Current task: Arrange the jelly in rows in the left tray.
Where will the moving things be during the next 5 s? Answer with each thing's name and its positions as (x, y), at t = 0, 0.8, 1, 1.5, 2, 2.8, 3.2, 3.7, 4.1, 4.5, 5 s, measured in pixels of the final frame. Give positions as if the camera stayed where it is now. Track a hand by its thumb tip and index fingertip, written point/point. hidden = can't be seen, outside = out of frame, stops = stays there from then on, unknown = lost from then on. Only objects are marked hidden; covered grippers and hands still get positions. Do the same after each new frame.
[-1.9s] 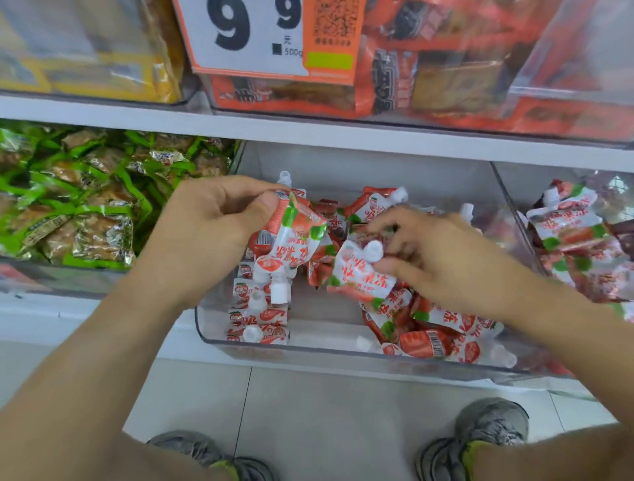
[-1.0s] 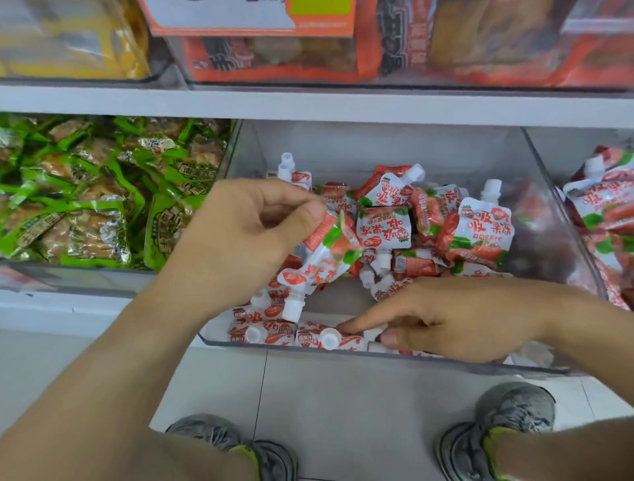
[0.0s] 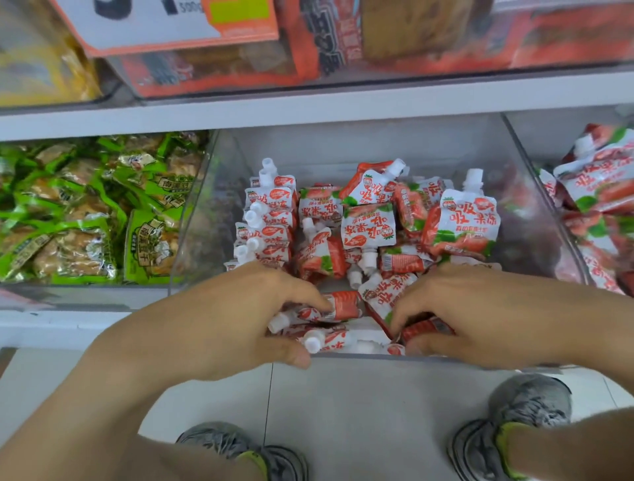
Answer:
red and white jelly pouch: (327, 308) (333, 317) (340, 318) (338, 336) (332, 322) (315, 317) stops
red and white jelly pouch: (388, 296) (391, 278) (388, 266) (400, 266) (404, 273) (399, 284) (401, 275) (393, 264) (314, 238) (306, 271) (308, 268)
red and white jelly pouch: (320, 255) (320, 255) (320, 255) (320, 255) (320, 255) (328, 263) (321, 264) (328, 289) (323, 292) stops
red and white jelly pouch: (369, 226) (369, 226) (369, 226) (369, 226) (369, 226) (369, 226) (369, 226) (369, 226) (364, 227) (359, 228) (354, 229)
left hand: (323, 371)/(348, 288) (361, 355)/(345, 318) (343, 339)/(333, 328) (381, 335)/(379, 335) (373, 346)/(376, 339) (338, 285)/(340, 233) (330, 289)/(308, 252) (365, 295)/(336, 300) (312, 326)/(297, 281) (317, 362)/(304, 273) (325, 371)/(328, 248)
right hand: (390, 346)/(372, 326) (413, 292)/(396, 264) (409, 268)/(401, 249) (420, 268)/(409, 252) (419, 275)/(407, 257) (400, 287)/(407, 272) (402, 278)/(411, 257) (402, 258)/(406, 246) (326, 234)/(326, 219) (309, 271)/(297, 265) (348, 267)/(315, 229)

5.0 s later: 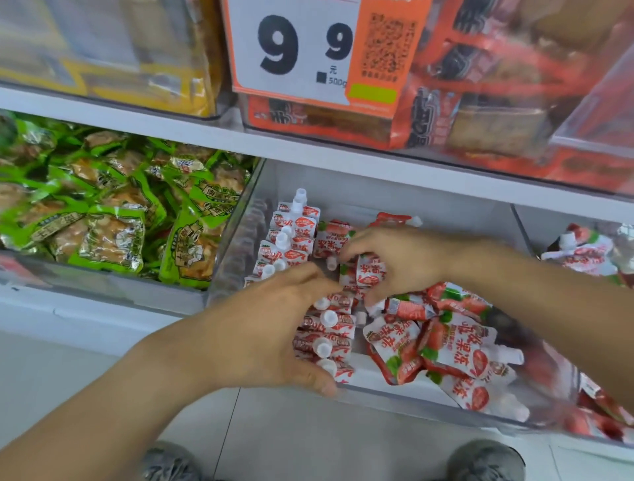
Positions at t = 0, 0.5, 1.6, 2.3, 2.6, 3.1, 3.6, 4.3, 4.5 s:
red and white jelly pouch: (332, 303) (332, 303) (332, 303) (332, 303) (334, 294) (336, 290) (343, 298) stops
red and white jelly pouch: (367, 270) (362, 270) (333, 260) (338, 271) (343, 269) (333, 262) (336, 278) (335, 280) (343, 284)
left hand: (345, 400)/(358, 284) (348, 379)/(337, 310) (353, 393)/(356, 312) (347, 384)/(348, 308) (348, 389)/(347, 318) (350, 377)/(346, 318) (350, 369)/(344, 303) (355, 387)/(366, 297) (357, 392)/(351, 282)
right hand: (360, 304)/(332, 262) (360, 299)/(358, 264) (338, 279)/(352, 267) (351, 312)/(307, 264) (326, 294)/(341, 284) (321, 281)/(324, 245) (332, 300)/(321, 288) (352, 335)/(315, 276) (367, 309)/(319, 265)

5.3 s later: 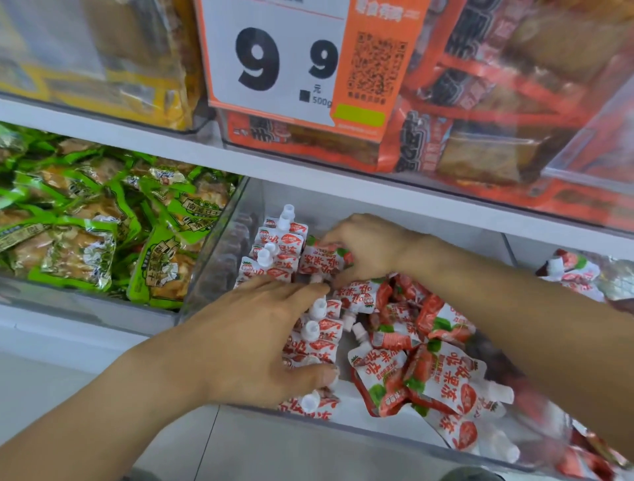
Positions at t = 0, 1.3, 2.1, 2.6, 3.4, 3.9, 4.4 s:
red and white jelly pouch: (323, 259) (317, 274) (331, 292) (329, 291) (322, 285) stops
red and white jelly pouch: hidden hidden (369, 263) (374, 289) (320, 263) stops
red and white jelly pouch: hidden hidden hidden hidden hidden (370, 254) (325, 250)
left hand: (343, 370)/(345, 266) (333, 369)/(345, 272) (344, 304)/(342, 273) (345, 305)/(340, 282) (324, 336)/(326, 280) (328, 330)/(325, 267) (330, 331)/(325, 276)
right hand: (327, 289)/(324, 252) (308, 276)/(305, 266) (355, 289)/(339, 255) (367, 278)/(373, 280) (332, 270)/(315, 249) (352, 274)/(348, 230) (379, 279)/(364, 265)

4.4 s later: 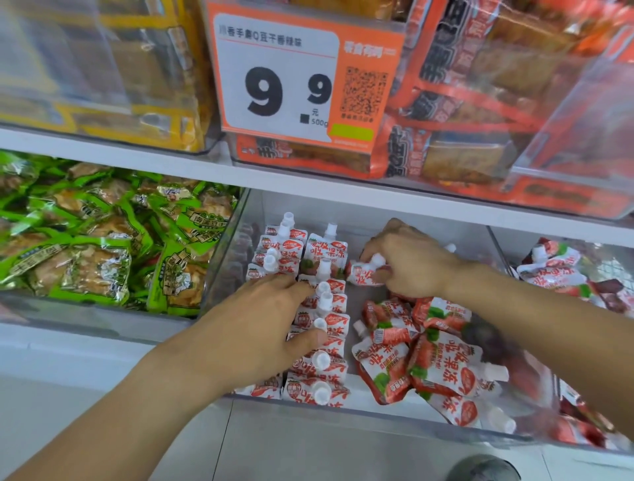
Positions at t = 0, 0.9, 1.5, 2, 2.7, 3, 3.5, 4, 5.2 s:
red and white jelly pouch: (326, 252) (331, 260) (334, 273) (323, 267) stops
red and white jelly pouch: (365, 273) (397, 269) (382, 239) (329, 246) (323, 254) stops
red and white jelly pouch: (446, 365) (446, 365) (446, 365) (446, 365) (446, 365) (446, 365) (446, 365) (440, 345) (327, 237)
left hand: (336, 325)/(327, 275) (348, 255)/(342, 227) (353, 270)/(340, 266) (346, 318)/(338, 282) (352, 361)/(340, 280) (356, 386)/(346, 284) (362, 389)/(352, 302) (461, 383)/(467, 308) (356, 319)/(346, 268)
right hand: (377, 276)/(362, 265) (396, 256)/(414, 264) (393, 224)/(403, 242) (339, 243)/(339, 238) (342, 274)/(315, 255) (333, 279)/(319, 244) (430, 364)/(412, 320) (456, 324)/(453, 334) (339, 223)/(327, 216)

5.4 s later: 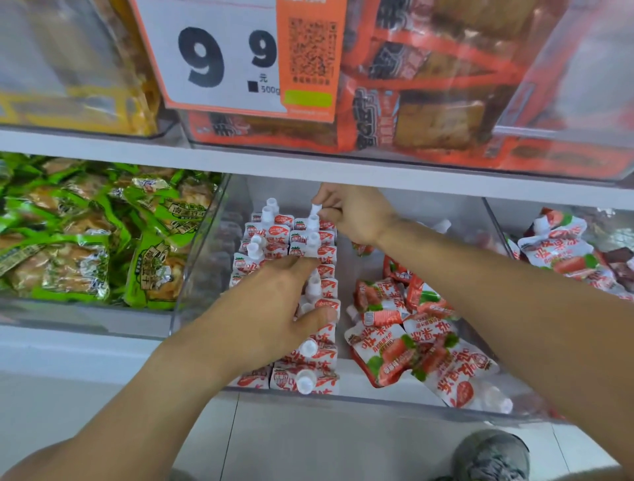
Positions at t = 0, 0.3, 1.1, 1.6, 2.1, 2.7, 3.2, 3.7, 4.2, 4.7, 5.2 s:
red and white jelly pouch: (382, 352) (382, 352) (382, 352) (382, 352) (377, 346) (388, 376) (393, 384) (379, 382) (392, 385) (390, 383) (385, 385)
red and white jelly pouch: (454, 371) (454, 371) (454, 371) (454, 371) (449, 368) (458, 349) (405, 335) (384, 353) (367, 357) (380, 361) (376, 363)
red and white jelly pouch: (417, 300) (417, 300) (417, 300) (417, 300) (417, 300) (417, 300) (417, 300) (417, 300) (417, 300) (406, 321) (416, 317)
left hand: (343, 303)/(329, 257) (343, 304)/(334, 250) (338, 307)/(323, 254) (406, 350)/(400, 300) (376, 376)/(364, 318) (408, 380)/(397, 368) (415, 425)/(395, 381) (386, 377)/(369, 371) (404, 393)/(389, 303) (407, 372)/(397, 357) (412, 385)/(397, 360)
right hand: (322, 211)/(316, 204) (339, 212)/(335, 210) (344, 268)/(327, 246) (449, 398)/(432, 343) (466, 358)/(453, 348) (487, 360)/(423, 321) (402, 340)/(386, 301) (378, 348)/(369, 343) (374, 388)/(357, 353) (420, 343)/(401, 279) (422, 303)/(426, 299)

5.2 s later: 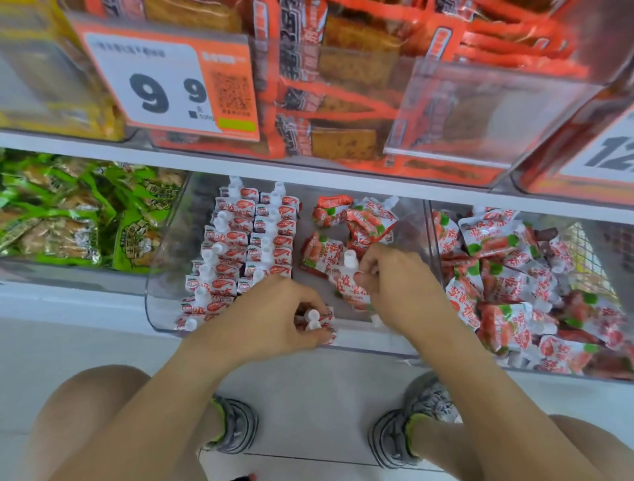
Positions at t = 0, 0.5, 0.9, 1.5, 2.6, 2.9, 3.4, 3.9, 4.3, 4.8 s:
red and white jelly pouch: (350, 285) (312, 289) (315, 298) stops
red and white jelly pouch: (322, 254) (322, 254) (322, 254) (318, 255) (312, 257) (307, 268) (312, 280) (305, 283) stops
red and white jelly pouch: (367, 291) (367, 291) (367, 291) (367, 291) (367, 291) (367, 291) (367, 291) (362, 291) (359, 302) (364, 266)
left hand: (336, 335)/(331, 316) (324, 333)/(317, 307) (337, 350)/(330, 260) (334, 337)/(332, 289) (330, 329)/(333, 287) (329, 335)/(332, 275) (324, 344)/(318, 240) (330, 348)/(325, 266) (328, 343)/(323, 266) (321, 301)/(314, 248)
right hand: (358, 274)/(363, 270) (326, 299)/(314, 287) (330, 306)/(306, 297) (324, 285)/(309, 241) (314, 264)/(318, 262) (326, 272)/(316, 266) (343, 290)/(313, 271) (387, 305)/(370, 277) (378, 325)/(353, 272) (359, 282)/(386, 258)

